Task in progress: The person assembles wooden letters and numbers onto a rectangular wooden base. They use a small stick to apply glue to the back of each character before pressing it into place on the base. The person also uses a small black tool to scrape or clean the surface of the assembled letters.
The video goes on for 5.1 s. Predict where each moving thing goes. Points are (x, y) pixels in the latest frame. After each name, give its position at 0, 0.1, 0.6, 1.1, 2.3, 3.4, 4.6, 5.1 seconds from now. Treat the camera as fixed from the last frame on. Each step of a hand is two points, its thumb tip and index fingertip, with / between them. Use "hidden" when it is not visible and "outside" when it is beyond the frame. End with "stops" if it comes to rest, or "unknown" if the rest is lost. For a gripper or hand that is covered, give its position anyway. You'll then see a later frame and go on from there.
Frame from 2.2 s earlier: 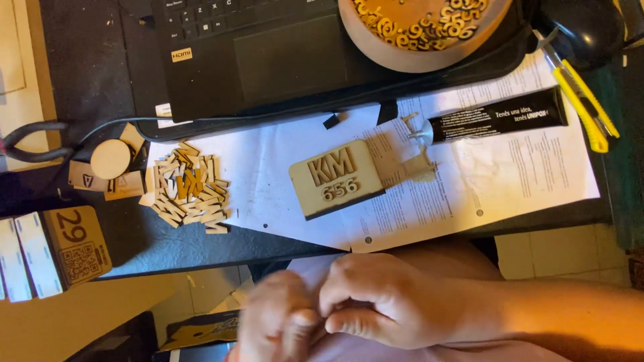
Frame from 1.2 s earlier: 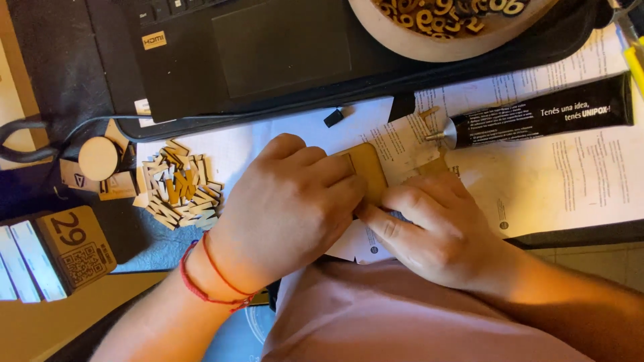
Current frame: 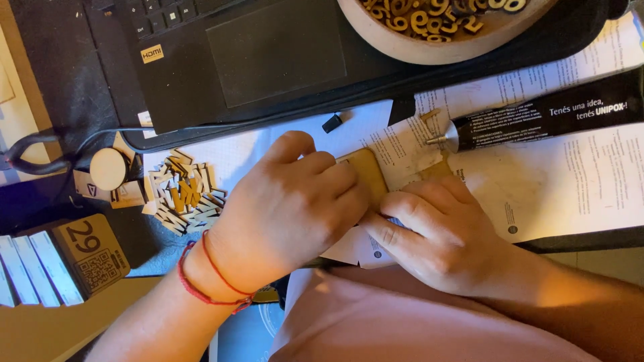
wooden box with KM 656 lettering: (360, 178) (358, 178) (342, 186) (344, 184) (324, 193) (325, 201) (320, 216) (300, 226)
small black sandpaper piece: hidden hidden hidden hidden hidden hidden (417, 184) (337, 193)
left hand: (344, 178)/(337, 210) (359, 182)/(344, 197) (327, 223)/(347, 199) (327, 213)/(355, 201) (284, 253)/(287, 239) (316, 256)/(316, 227) (336, 281)/(331, 234) (328, 299)/(329, 239)
right hand: (375, 213)/(357, 210) (373, 218)/(358, 209) (375, 221)/(358, 210) (373, 218)/(356, 210) (359, 216)/(349, 205) (361, 227)/(365, 223) (418, 213)/(418, 223) (353, 213)/(344, 207)

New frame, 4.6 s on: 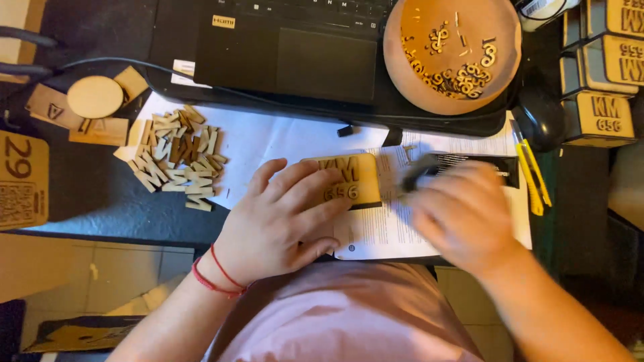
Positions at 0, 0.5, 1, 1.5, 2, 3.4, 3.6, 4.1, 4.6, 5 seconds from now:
wooden box with KM 656 lettering: (343, 182) (330, 183) (328, 183) (329, 183) (329, 183) (328, 184) (325, 185) (326, 187) (324, 183) (318, 181)
small black sandpaper piece: (418, 172) (352, 173) (352, 171) (351, 172) (358, 178) (352, 173) (353, 173) (351, 180) (351, 174) (351, 182)
left hand: (340, 241)/(347, 200) (340, 247)/(344, 203) (336, 250)/(343, 205) (339, 250)/(345, 204) (340, 251)/(348, 202) (339, 249)/(345, 205) (335, 249)/(344, 206) (334, 253)/(347, 205) (332, 250)/(345, 204) (307, 214)/(306, 189)
right hand: (413, 195)/(412, 201) (362, 190)/(353, 187) (364, 182)/(352, 181) (359, 184)/(351, 183) (368, 187)/(357, 190) (363, 181)/(354, 186) (362, 181)/(354, 185) (359, 189)/(351, 191) (360, 182)/(352, 186) (357, 186)/(350, 194)

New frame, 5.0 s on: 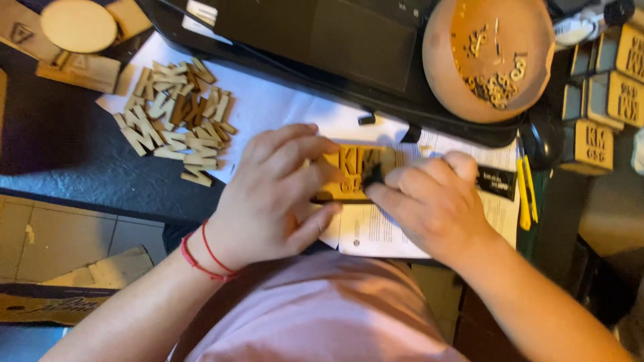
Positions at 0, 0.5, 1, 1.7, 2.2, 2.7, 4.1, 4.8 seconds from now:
wooden box with KM 656 lettering: (353, 172) (352, 175) (353, 175) (350, 173) (347, 176) (347, 178) (338, 180) (340, 180)
small black sandpaper piece: (374, 176) (373, 170) (377, 173) (372, 164) (376, 166) (362, 179) (358, 169) (361, 165)
left hand: (337, 206)/(337, 178) (335, 201)/(342, 172) (341, 211)/(352, 159) (337, 210)/(348, 157) (332, 213)/(351, 156) (332, 213)/(352, 149) (328, 217)/(350, 148) (328, 216)/(351, 147)
right hand: (381, 182)/(371, 188) (383, 176)/(372, 184) (384, 181)/(373, 186) (385, 175)/(370, 179) (371, 182)/(361, 186) (359, 195)/(356, 195) (360, 197)/(355, 185) (362, 191)/(354, 176)

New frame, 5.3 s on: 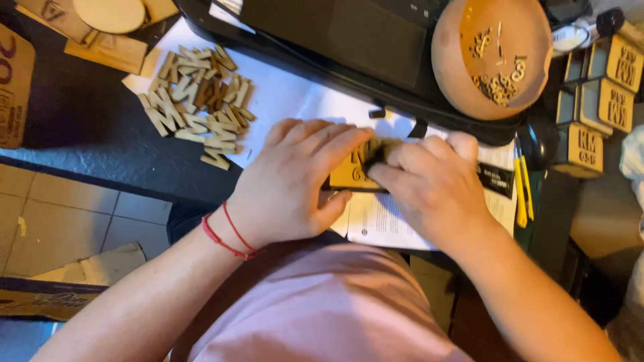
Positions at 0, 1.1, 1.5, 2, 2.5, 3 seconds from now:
wooden box with KM 656 lettering: (358, 164) (356, 165) (354, 164) (349, 165) (345, 170) (350, 167)
small black sandpaper piece: (374, 155) (369, 154) (368, 163) (362, 162) (357, 158) (361, 155)
right hand: (380, 179)/(370, 170) (379, 175)/(367, 166) (372, 191)/(365, 179) (362, 185)/(357, 179) (359, 184)/(353, 176) (367, 179)/(358, 168)

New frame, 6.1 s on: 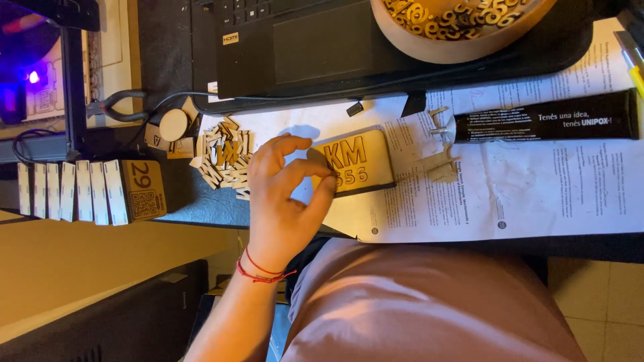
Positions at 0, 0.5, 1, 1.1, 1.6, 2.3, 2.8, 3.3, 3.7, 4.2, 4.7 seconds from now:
wooden box with KM 656 lettering: (351, 163) (342, 161) (335, 155) (333, 149) (344, 158) (347, 160) (322, 157) (310, 158) (300, 160) (319, 170) (325, 201)
thin wooden stick: (431, 169) (431, 169) (431, 169) (431, 169) (431, 169) (431, 169) (431, 169) (406, 170) (386, 171) (401, 201) (490, 141)
left hand: (327, 178)/(327, 179) (323, 177)/(325, 174) (323, 170)/(321, 168) (321, 177)/(323, 167) (333, 187)/(354, 172) (332, 185)/(358, 171) (330, 196)/(289, 138) unknown

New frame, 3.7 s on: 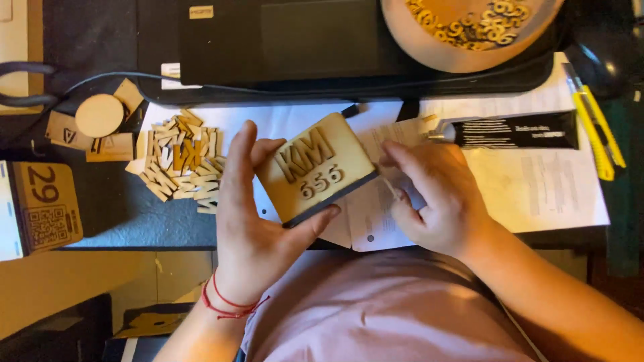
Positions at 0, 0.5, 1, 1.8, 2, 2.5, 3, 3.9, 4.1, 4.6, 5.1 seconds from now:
wooden box with KM 656 lettering: (314, 169) (338, 181) (349, 215) (391, 244) (402, 248) (396, 264) (386, 227) (388, 241) (391, 244) (397, 269) (412, 294)
thin wooden stick: (386, 181) (433, 213) (535, 153) outside (487, 344) (519, 324) (588, 257) (452, 145) (438, 152) (460, 154) (493, 164)
left hand: (333, 211)/(245, 129) (348, 225)/(260, 140) (350, 272)/(247, 175) (400, 297)/(303, 200) (406, 312)/(327, 210) (400, 341)/(317, 217) (391, 286)/(303, 195) (383, 272)/(354, 244) (387, 280)/(363, 240) (377, 312)/(368, 333) outside/(344, 265)
right hand: (405, 186)/(391, 149) (445, 229)/(437, 208) (530, 225)/(519, 213) outside (479, 352)/(475, 347) outside/(505, 348) (515, 306)/(568, 294) (422, 262)/(432, 164) (412, 259)/(420, 168) (428, 300)/(452, 178) (442, 330)/(482, 193)

